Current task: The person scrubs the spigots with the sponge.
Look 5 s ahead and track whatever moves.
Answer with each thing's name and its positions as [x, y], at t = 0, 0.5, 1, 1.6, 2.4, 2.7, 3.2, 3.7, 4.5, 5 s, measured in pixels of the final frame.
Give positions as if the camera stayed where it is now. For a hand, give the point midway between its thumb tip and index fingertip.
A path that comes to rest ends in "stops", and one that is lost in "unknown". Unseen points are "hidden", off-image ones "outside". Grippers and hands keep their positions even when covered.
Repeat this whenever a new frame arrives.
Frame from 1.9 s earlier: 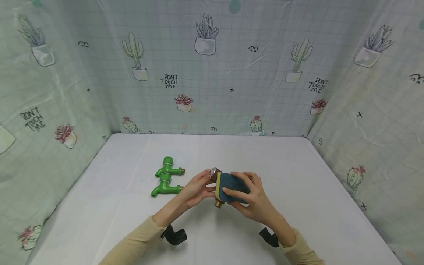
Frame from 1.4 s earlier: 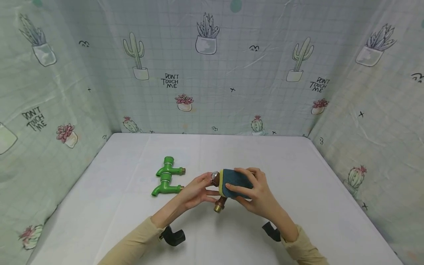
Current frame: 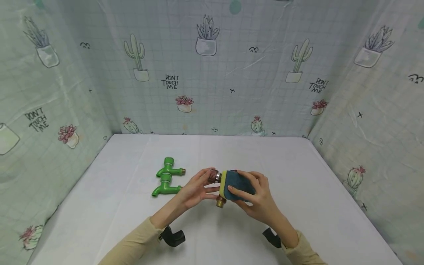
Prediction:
brown spigot: [219, 182] [223, 182] [228, 193] [220, 182] [217, 181] [217, 180] [220, 193] [223, 194] [222, 186] [222, 181]
green and yellow sponge: [236, 185] [245, 173] [245, 177] [238, 184] [240, 182] [246, 181] [243, 180] [241, 177] [241, 184] [245, 189]
left hand: [211, 172] [212, 174] [217, 187] [215, 183] [215, 182] [212, 180] [218, 186] [221, 189] [219, 186] [213, 183]
right hand: [229, 195] [238, 181] [237, 185] [229, 194] [231, 191] [236, 190] [236, 190] [234, 186] [234, 193] [238, 199]

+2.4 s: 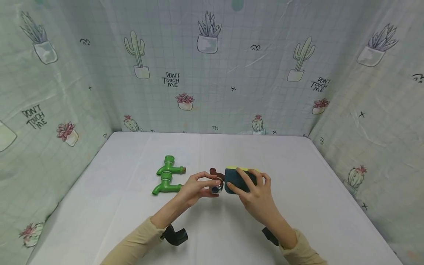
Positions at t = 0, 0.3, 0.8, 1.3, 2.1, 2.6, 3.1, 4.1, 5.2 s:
brown spigot: [218, 179] [218, 178] [221, 191] [224, 193] [223, 185] [223, 180] [221, 186] [225, 199] [224, 187]
green and yellow sponge: [240, 180] [247, 180] [244, 178] [243, 175] [242, 182] [246, 188] [240, 188] [243, 187] [251, 188]
left hand: [215, 181] [213, 178] [218, 184] [221, 187] [219, 184] [214, 181] [217, 187] [219, 194] [218, 190]
right hand: [232, 189] [237, 188] [237, 188] [235, 184] [235, 192] [239, 197] [232, 198] [238, 198] [246, 198]

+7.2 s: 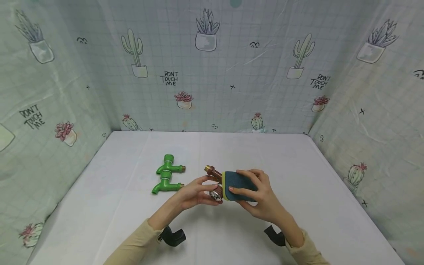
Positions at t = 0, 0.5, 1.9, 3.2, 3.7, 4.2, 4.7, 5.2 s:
brown spigot: [217, 183] [216, 184] [215, 182] [210, 178] [213, 183] [213, 180] stops
green and yellow sponge: [239, 186] [238, 190] [245, 185] [240, 180] [237, 175] [235, 172] [240, 179] [239, 183]
left hand: [217, 182] [216, 175] [216, 180] [209, 173] [214, 179] [214, 176] [212, 173] [212, 173]
right hand: [232, 196] [232, 199] [240, 194] [232, 190] [230, 185] [228, 182] [232, 190] [233, 195]

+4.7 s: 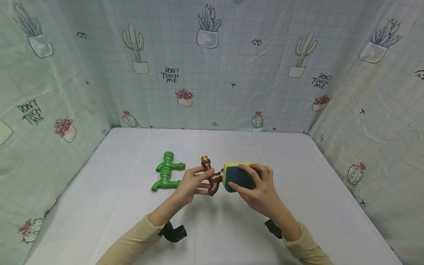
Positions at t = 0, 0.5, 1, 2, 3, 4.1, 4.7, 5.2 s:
brown spigot: [213, 177] [213, 176] [213, 176] [222, 179] [219, 194] [225, 202] [220, 190] [218, 183]
left hand: [212, 171] [212, 170] [214, 171] [220, 177] [221, 194] [220, 195] [215, 184] [217, 178]

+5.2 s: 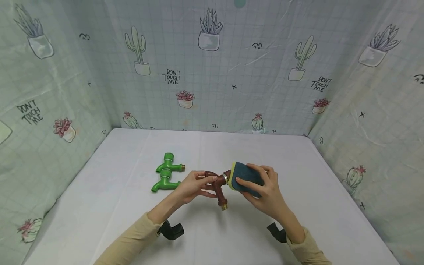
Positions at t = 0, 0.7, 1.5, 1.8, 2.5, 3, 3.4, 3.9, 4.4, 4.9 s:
brown spigot: [218, 185] [216, 190] [216, 181] [212, 174] [212, 167] [214, 175] [215, 183] [218, 189] [212, 180] [203, 173]
green and yellow sponge: [245, 178] [237, 171] [239, 176] [235, 180] [229, 187] [239, 181] [241, 184] [241, 178] [253, 174] [262, 178]
left hand: [217, 180] [219, 188] [212, 175] [207, 169] [206, 165] [211, 178] [214, 181] [214, 189] [207, 178] [197, 173]
right hand: [238, 187] [230, 177] [231, 183] [227, 188] [219, 197] [229, 191] [233, 193] [234, 185] [246, 180] [256, 185]

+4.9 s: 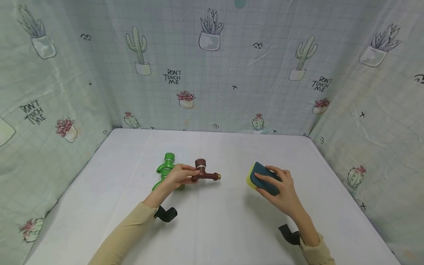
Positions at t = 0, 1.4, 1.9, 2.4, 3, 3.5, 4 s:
left hand: [197, 173] [191, 171] [189, 170] [180, 165] [194, 170] [199, 178] [198, 179]
right hand: [256, 185] [252, 187] [253, 187] [255, 183] [252, 178] stops

